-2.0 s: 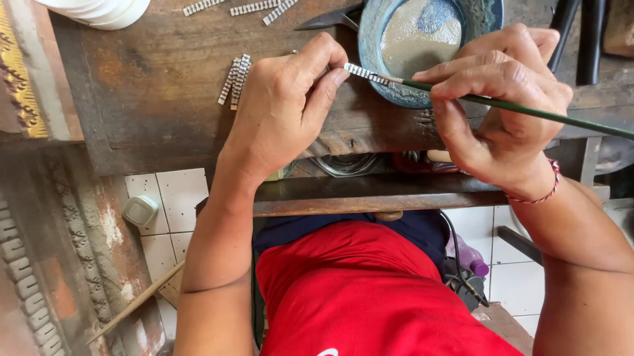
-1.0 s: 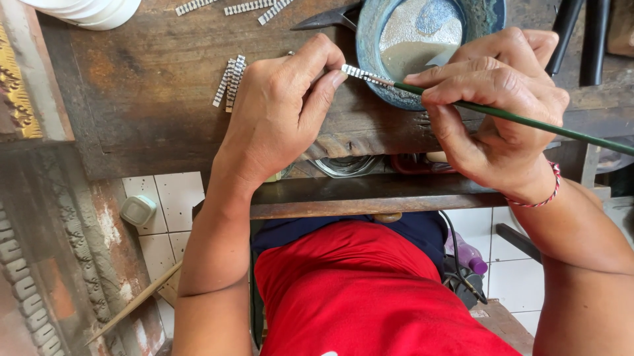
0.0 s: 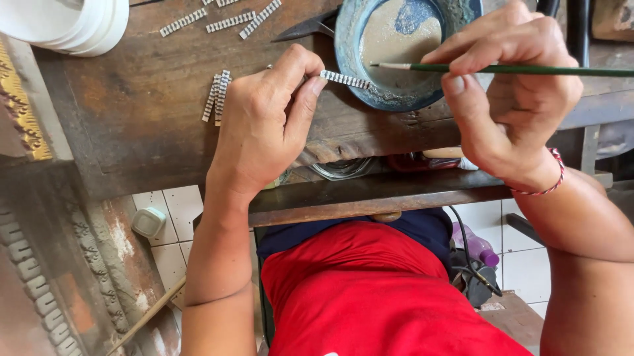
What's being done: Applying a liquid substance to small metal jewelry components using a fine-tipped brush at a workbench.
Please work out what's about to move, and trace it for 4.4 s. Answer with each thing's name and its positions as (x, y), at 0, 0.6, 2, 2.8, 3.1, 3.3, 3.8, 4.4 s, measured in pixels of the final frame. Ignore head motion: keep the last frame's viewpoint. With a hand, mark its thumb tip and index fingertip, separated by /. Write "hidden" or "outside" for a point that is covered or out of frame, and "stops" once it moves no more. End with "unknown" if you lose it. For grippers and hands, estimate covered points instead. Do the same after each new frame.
green-handled fine paintbrush: (510, 69) (490, 71) (528, 40) (537, 14) (526, 19) (519, 23) stops
small silver link strip: (345, 79) (345, 83) (324, 67) (329, 70) (328, 69) (329, 70) stops
left hand: (318, 77)/(317, 83) (318, 76)/(319, 82) (294, 67)/(295, 79) (299, 67)/(300, 74) (298, 66)/(300, 75) (299, 67)/(303, 72) (300, 68)/(301, 74) (305, 69)/(306, 75)
right hand: (453, 67)/(458, 70) (424, 70)/(438, 75) (480, 28)/(501, 32) (497, 7)/(514, 9) (481, 14)/(499, 13) (468, 19)/(484, 21) (482, 19)/(499, 18) (475, 21)/(495, 20)

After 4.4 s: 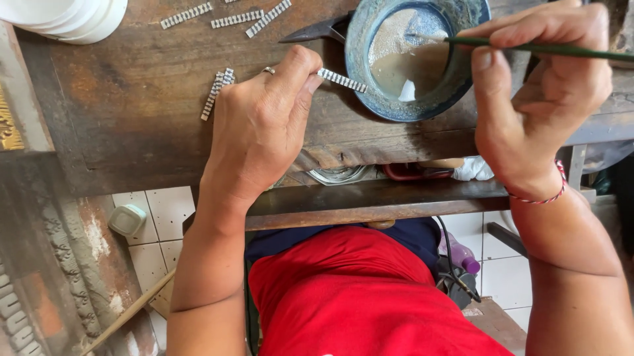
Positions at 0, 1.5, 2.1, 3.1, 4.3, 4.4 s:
green-handled fine paintbrush: (535, 47) (510, 81) (504, 106) (529, 103) (517, 138) (518, 142)
left hand: (314, 74)/(315, 80) (315, 73)/(313, 78) (316, 75)/(311, 80) (312, 85)/(310, 94) (313, 100)/(307, 109) (314, 98)/(308, 108)
right hand: (490, 40)/(507, 40) (443, 80)/(465, 80) (438, 93)/(447, 100) (467, 93)/(478, 98) (442, 117)/(437, 120) (444, 125)/(439, 131)

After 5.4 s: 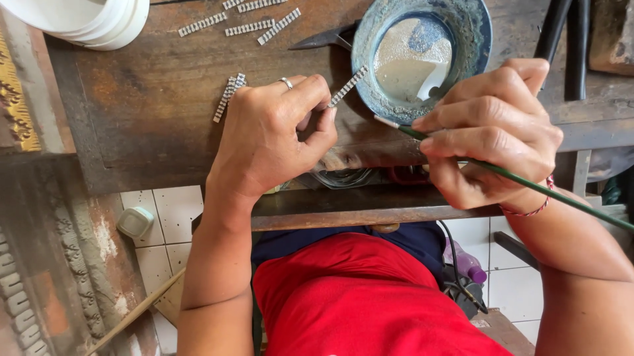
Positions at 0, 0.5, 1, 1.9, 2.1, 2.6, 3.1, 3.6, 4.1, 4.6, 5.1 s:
green-handled fine paintbrush: (505, 173) (476, 151) (460, 147) (534, 82) (536, 61) (531, 62) (500, 129) (486, 130) (475, 130) (469, 128) (469, 130)
right hand: (435, 138)/(425, 144) (439, 123)/(412, 123) (429, 124)/(403, 122) (481, 62)/(487, 54) (490, 49)/(511, 45) (483, 48)/(494, 53) (447, 88)/(446, 108) (436, 93)/(434, 107) (433, 88)/(425, 109) (433, 84)/(420, 105) (432, 86)/(416, 110)

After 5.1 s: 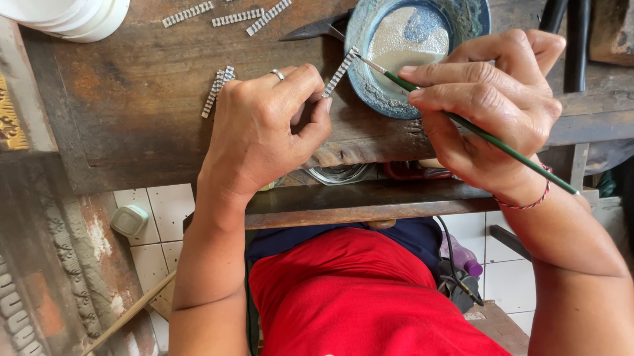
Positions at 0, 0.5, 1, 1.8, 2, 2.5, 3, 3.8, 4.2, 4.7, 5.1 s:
green-handled fine paintbrush: (467, 123) (465, 123) (474, 125) (464, 122) (464, 122) (467, 124) (464, 127) (547, 38) (533, 48) (539, 54) (499, 117)
right hand: (428, 76)/(412, 102) (427, 76)/(410, 100) (430, 80)/(418, 98) (424, 77)/(409, 100) (422, 80)/(410, 99) (427, 77)/(409, 100) (427, 86)/(409, 104) (502, 27)/(521, 23) (482, 34)/(494, 40) (490, 37)/(507, 44) (436, 82)/(435, 100)

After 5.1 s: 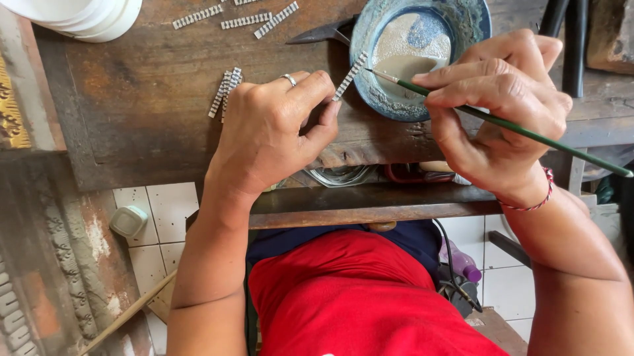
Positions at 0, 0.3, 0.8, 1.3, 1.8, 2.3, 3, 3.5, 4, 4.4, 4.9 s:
right hand: (437, 86)/(436, 104) (436, 80)/(430, 101) (440, 78)/(432, 98) (433, 78)/(428, 98) (432, 78)/(426, 99) (435, 81)/(427, 99) (434, 83)/(428, 101) (437, 80)/(431, 98) (439, 82)/(432, 97) (434, 81)/(429, 95) (434, 77)/(426, 95)

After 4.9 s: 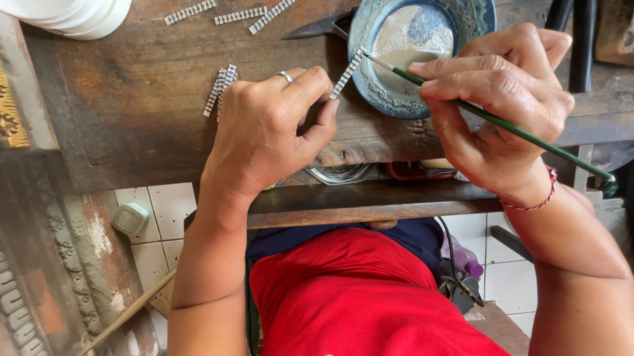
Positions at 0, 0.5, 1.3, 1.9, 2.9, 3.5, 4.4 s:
green-handled fine paintbrush: (489, 117) (501, 115) (489, 117) (510, 124) (525, 137) (488, 134) (492, 157)
small silver link strip: (348, 73) (347, 73) (348, 73) (348, 73) (360, 82) (348, 93) (353, 92)
left hand: (324, 97)/(316, 101) (325, 95)/(317, 102) (325, 97)/(317, 101) (326, 97)/(317, 102) (337, 105)/(327, 112) (326, 112)/(318, 115) (327, 109)/(317, 115)
right hand: (435, 73)/(426, 91) (444, 74)/(434, 90) (434, 76)/(425, 91) (447, 81)/(447, 101) (454, 97)/(451, 118) (448, 111)/(453, 124) (429, 115)/(433, 130)

